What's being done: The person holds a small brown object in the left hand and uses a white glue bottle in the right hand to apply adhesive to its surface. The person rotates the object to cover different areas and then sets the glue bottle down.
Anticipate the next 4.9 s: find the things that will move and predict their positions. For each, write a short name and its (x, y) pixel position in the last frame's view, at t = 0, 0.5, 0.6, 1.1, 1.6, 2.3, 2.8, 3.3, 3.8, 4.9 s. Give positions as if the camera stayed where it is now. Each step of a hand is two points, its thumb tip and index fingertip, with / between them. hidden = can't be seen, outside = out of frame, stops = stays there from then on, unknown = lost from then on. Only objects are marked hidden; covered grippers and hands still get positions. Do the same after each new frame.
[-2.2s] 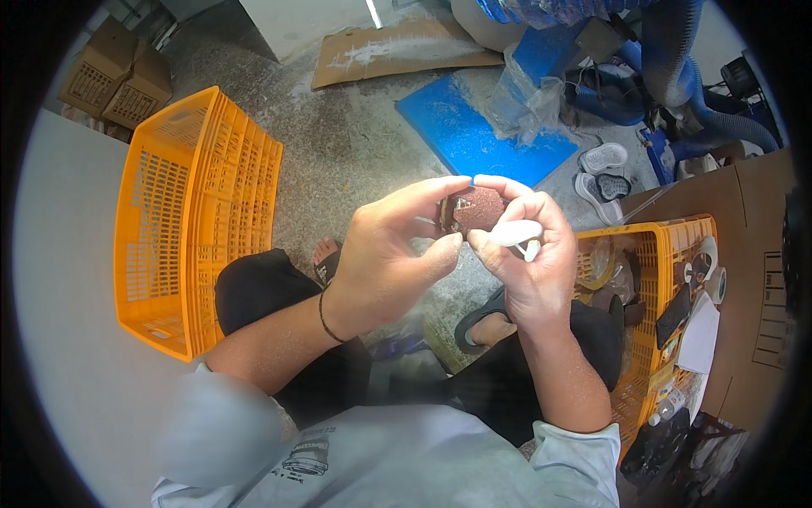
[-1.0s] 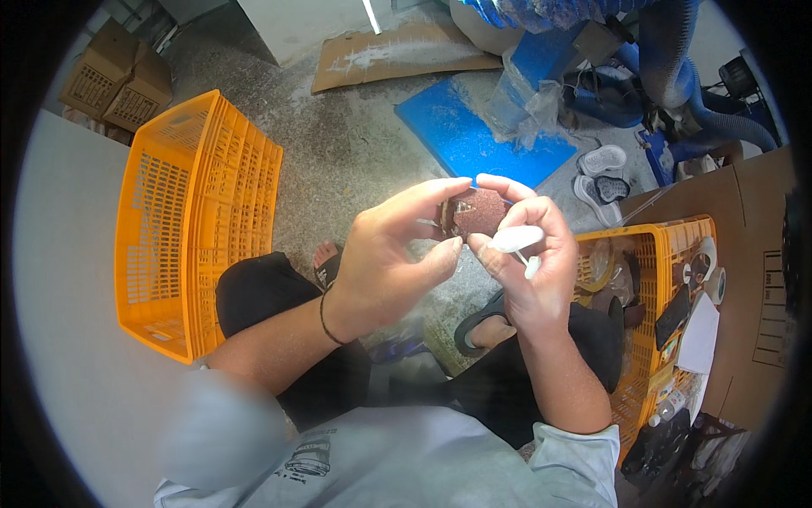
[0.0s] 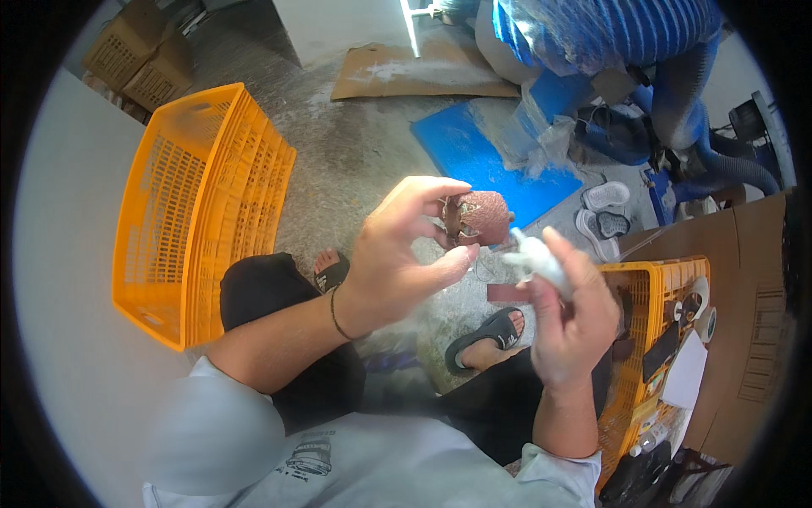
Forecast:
reddish-brown sanding drum: (478, 218) (473, 216) (473, 216) (470, 217) (467, 219) (469, 221) (469, 223) (471, 222) (486, 232) (495, 244)
small white glue bottle: (542, 263) (507, 271) (507, 271) (507, 270) (505, 268) (508, 268) (509, 269) (504, 269) (546, 269) (534, 277)
left hand: (470, 254)/(465, 189) (468, 250)/(463, 187) (469, 249)/(463, 188) (462, 256)/(464, 190) (460, 256)/(463, 193) (464, 256)/(465, 198) (465, 256)/(466, 199) (465, 258)/(465, 197) (474, 264)/(473, 200) (463, 281)/(484, 210)
right hand: (525, 278)/(545, 234) (501, 285)/(507, 250) (501, 282)/(507, 250) (503, 285)/(508, 253) (514, 289)/(511, 253) unknown

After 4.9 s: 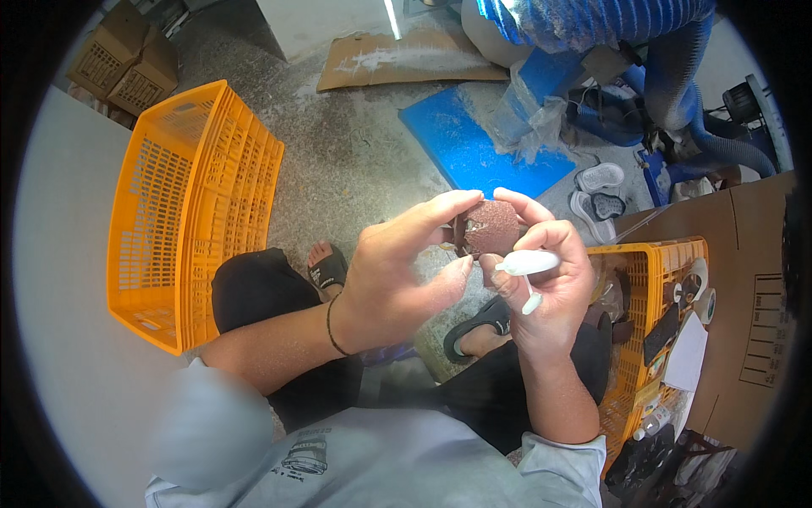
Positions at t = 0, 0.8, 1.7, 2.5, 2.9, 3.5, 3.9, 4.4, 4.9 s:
left hand: (455, 269)/(475, 194) (455, 268)/(473, 194) (452, 271)/(484, 212) stops

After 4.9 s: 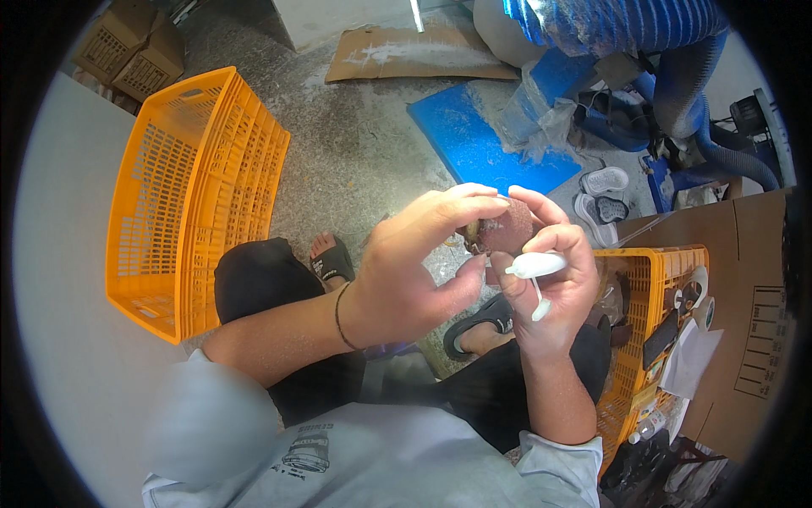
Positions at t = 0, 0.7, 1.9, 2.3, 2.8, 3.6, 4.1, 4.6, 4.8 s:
reddish-brown sanding drum: (500, 227) (505, 226) (498, 214) (494, 208) (488, 202) (484, 201) (483, 203) (494, 224) (505, 230)
small white glue bottle: (537, 265) (547, 261) (573, 259) (558, 254) (525, 268) (520, 265) (522, 264) (558, 263) (551, 262)
left hand: (473, 264)/(498, 207) (471, 259)/(500, 198) (478, 251)/(504, 201) (471, 249)/(492, 184) (474, 243)/(472, 170) (467, 242)/(472, 169) (467, 243)/(475, 172) (474, 260)/(490, 188) (479, 270)/(497, 193)
right hand: (492, 274)/(530, 245) (513, 271)/(542, 240) (539, 269)/(568, 237) (532, 266)/(556, 229) (512, 274)/(531, 245) (512, 275)/(527, 242) (519, 274)/(531, 243) (506, 261)/(541, 244) (499, 269)/(533, 249)

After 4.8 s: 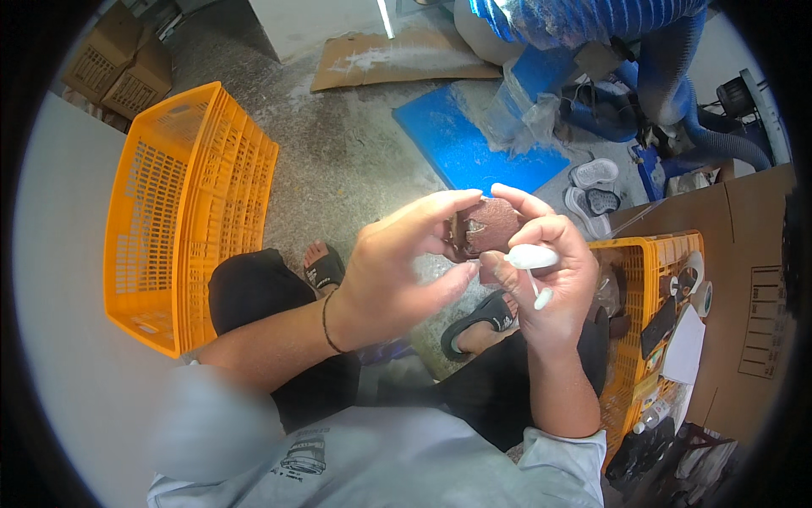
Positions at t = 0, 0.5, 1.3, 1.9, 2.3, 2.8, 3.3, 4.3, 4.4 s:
left hand: (463, 268)/(474, 192) (456, 267)/(473, 193) (462, 266)/(475, 195) (464, 269)/(480, 195) (471, 270)/(486, 203) (469, 270)/(484, 201) (463, 261)/(481, 189) stops

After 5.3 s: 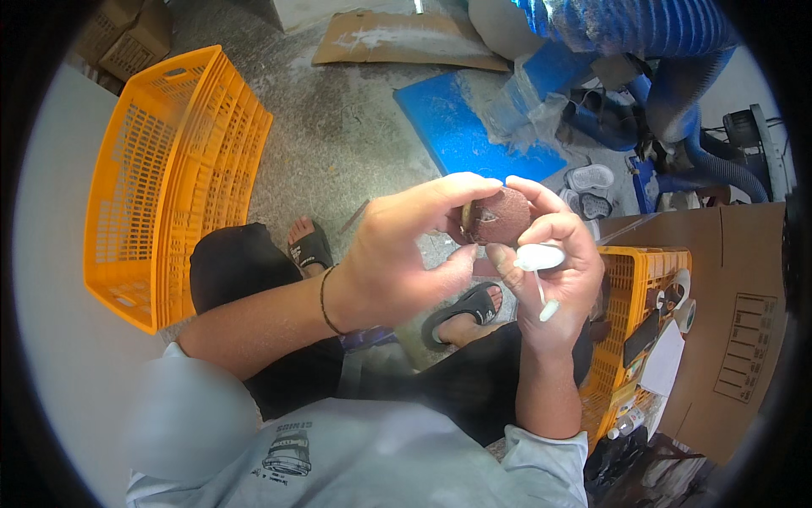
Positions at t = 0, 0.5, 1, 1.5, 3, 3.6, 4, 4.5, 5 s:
reddish-brown sanding drum: (492, 217) (505, 221) (496, 213) (480, 195) (475, 195) (479, 199) (498, 225) stops
small white glue bottle: (539, 257) (556, 263) (577, 242) (514, 255) (513, 255) (517, 256) (541, 255) (543, 257) (538, 264)
left hand: (467, 252)/(494, 186) (479, 264)/(500, 179) (478, 253)/(488, 179) (474, 235)/(469, 163) (461, 238)/(469, 166) (463, 242)/(467, 167) (478, 263)/(492, 185) stops
right hand: (490, 257)/(526, 240) (506, 259)/(543, 244) (539, 243)/(560, 216) (502, 265)/(516, 230) (513, 271)/(515, 233) (514, 268)/(524, 236) (494, 259)/(530, 238) (498, 261)/(533, 237) (491, 268)/(530, 243)

